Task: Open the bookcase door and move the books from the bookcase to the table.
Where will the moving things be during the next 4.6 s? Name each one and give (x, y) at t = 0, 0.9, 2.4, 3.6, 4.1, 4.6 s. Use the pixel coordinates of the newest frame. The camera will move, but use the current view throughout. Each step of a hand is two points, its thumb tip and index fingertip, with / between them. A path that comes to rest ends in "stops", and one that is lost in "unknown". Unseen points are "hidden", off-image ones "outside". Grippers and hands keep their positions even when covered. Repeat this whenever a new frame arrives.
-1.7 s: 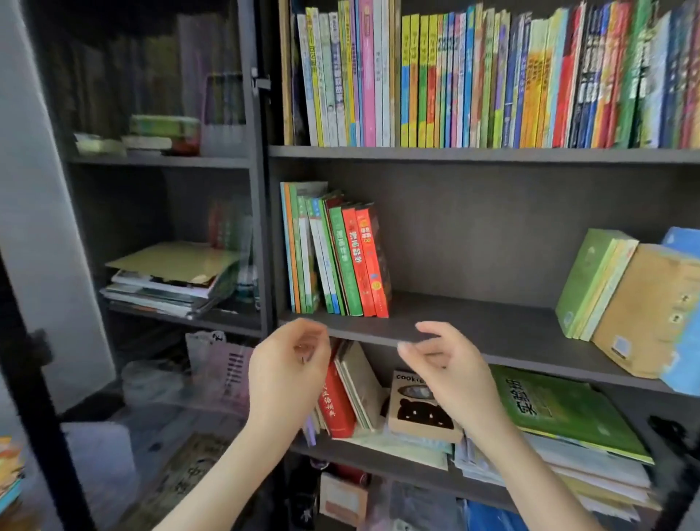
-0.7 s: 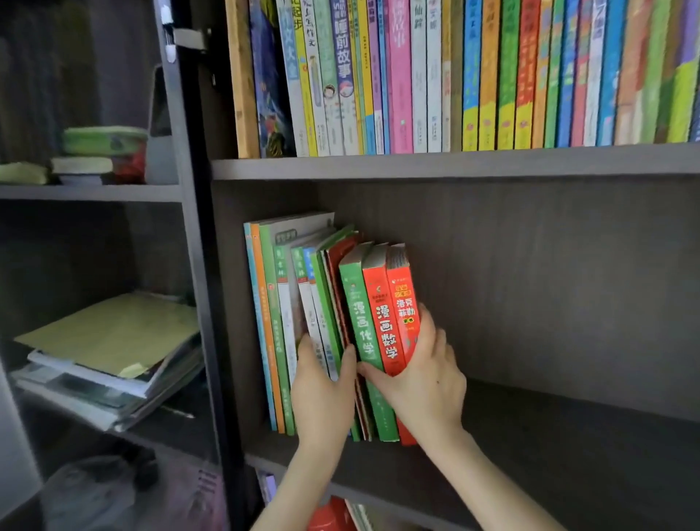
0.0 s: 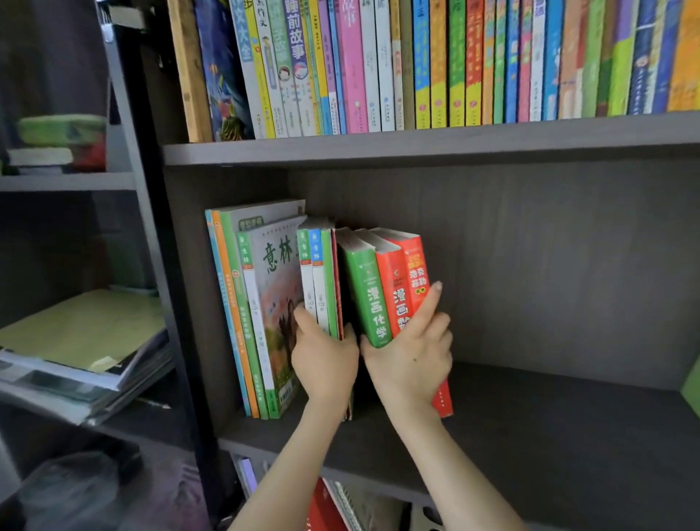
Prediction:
bunch of three thick red and green books: (394, 312) outside hidden hidden hidden hidden
bunch of magazines with orange cover: (323, 307) (362, 479) hidden hidden hidden hidden
left hand: (347, 322)/(314, 314) (387, 491)/(317, 466) unknown
right hand: (354, 335)/(436, 287) outside unknown

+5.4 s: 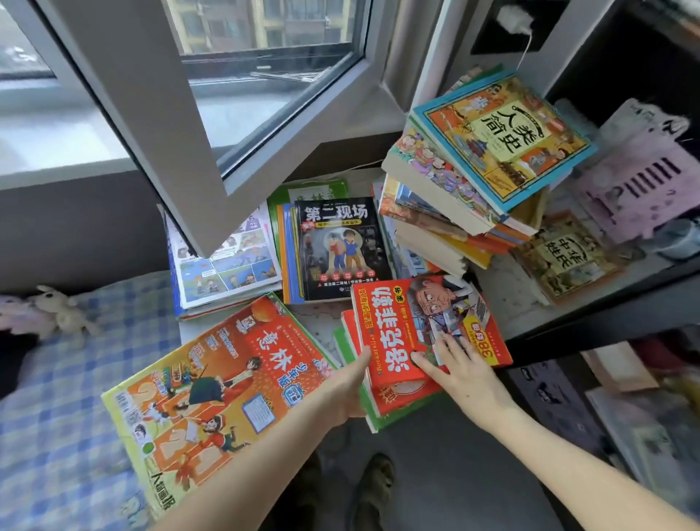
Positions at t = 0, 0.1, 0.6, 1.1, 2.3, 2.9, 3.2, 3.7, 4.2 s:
bunch of magazines with pastel illustrated cover: hidden hidden outside outside outside hidden hidden outside (283, 459)
left hand: (375, 344)/(387, 368) (378, 348)/(384, 367) (526, 341)/(513, 337) outside outside outside unknown
right hand: (463, 408)/(421, 346) (461, 417)/(425, 354) (623, 403)/(611, 384) outside outside outside unknown

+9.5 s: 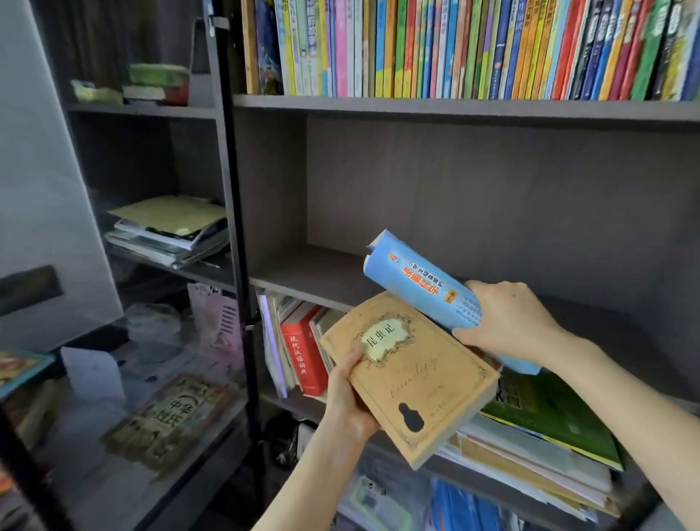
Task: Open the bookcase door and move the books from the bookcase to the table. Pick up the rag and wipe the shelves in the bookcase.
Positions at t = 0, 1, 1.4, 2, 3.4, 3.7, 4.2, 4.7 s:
thick tan book bunched with thin green books: (407, 374) outside outside outside outside outside outside hidden
blue comic science book set: (443, 298) (133, 495) outside outside outside outside outside outside
left hand: (374, 348)/(393, 351) outside unknown
right hand: (449, 328)/(461, 306) outside/(215, 493) outside outside outside outside outside (324, 435)/(310, 443)

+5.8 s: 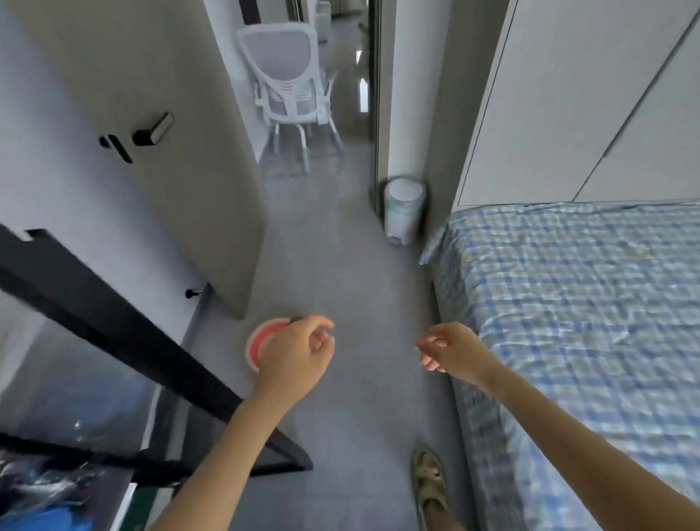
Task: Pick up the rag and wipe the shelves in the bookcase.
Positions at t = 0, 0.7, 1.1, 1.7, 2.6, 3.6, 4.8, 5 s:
gray rag: (295, 320) (295, 320) (295, 320) (297, 327) (249, 233) outside hidden hidden
left hand: (329, 334)/(333, 325) (299, 312)/(297, 315) (274, 319)/(273, 322) (292, 345)/(291, 345) (245, 250)/(245, 244) outside unknown
right hand: (422, 344)/(422, 359) (352, 285)/(348, 290) (311, 285)/(311, 289) (303, 328)/(306, 327) (243, 237)/(256, 228) unknown

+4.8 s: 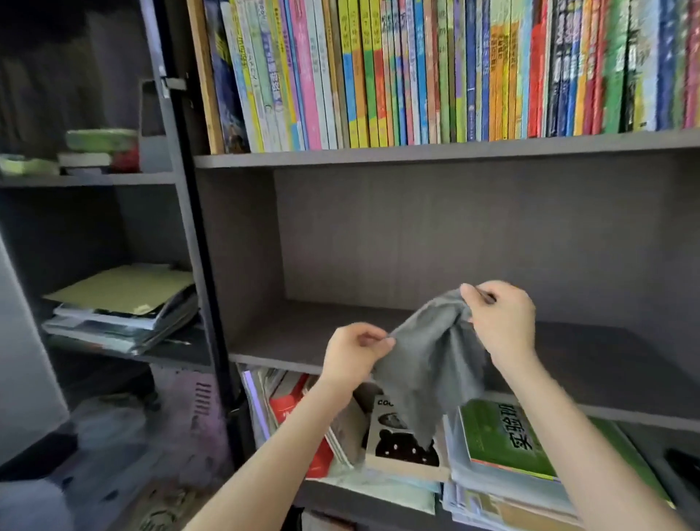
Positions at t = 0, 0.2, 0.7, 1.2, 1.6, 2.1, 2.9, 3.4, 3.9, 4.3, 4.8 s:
gray rag: (432, 361) (421, 357) (309, 350) (314, 362) (304, 319) (410, 332) (634, 394) (580, 353) (595, 380) (562, 379) (323, 363)
left hand: (391, 341)/(387, 339) (335, 337)/(342, 329) (264, 347)/(271, 338) (234, 319)/(241, 309) (227, 313)/(237, 304) (273, 315)/(284, 304) (444, 337)/(445, 324) (445, 332)/(445, 320) (448, 335)/(446, 325) (404, 340)/(406, 334) (276, 303)/(286, 304)
right hand: (464, 285)/(474, 309) (400, 326)/(415, 306) (270, 349)/(272, 329) (281, 360)/(263, 348) (284, 306)/(277, 302) (384, 321)/(381, 311) (583, 359)/(594, 341) (544, 328)/(542, 319) (583, 359)/(572, 356) (518, 363)/(502, 345) (297, 346)/(291, 327)

